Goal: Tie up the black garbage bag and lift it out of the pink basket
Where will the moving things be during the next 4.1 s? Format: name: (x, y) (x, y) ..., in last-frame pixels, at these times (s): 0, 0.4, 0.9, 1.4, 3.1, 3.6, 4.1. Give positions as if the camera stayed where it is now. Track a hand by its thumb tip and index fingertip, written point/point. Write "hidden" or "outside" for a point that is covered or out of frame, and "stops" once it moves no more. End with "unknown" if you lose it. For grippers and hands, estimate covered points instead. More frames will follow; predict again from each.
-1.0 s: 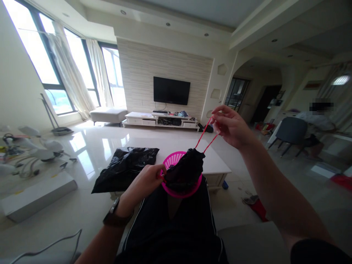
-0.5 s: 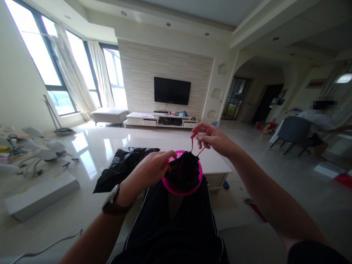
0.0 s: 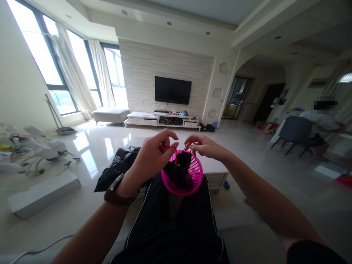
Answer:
black garbage bag with red drawstring: (179, 171) (179, 172) (179, 175) (177, 172) hidden (252, 178) (226, 139)
left hand: (175, 145)/(175, 143) (175, 149)/(177, 146) (186, 149)/(188, 152) (180, 144)/(180, 148) (171, 176)/(167, 175) (171, 180)/(168, 173) (171, 177)/(168, 171)
right hand: (190, 149)/(185, 144) (195, 128)/(193, 111) (187, 120)/(191, 107) (175, 147)/(177, 128) unknown

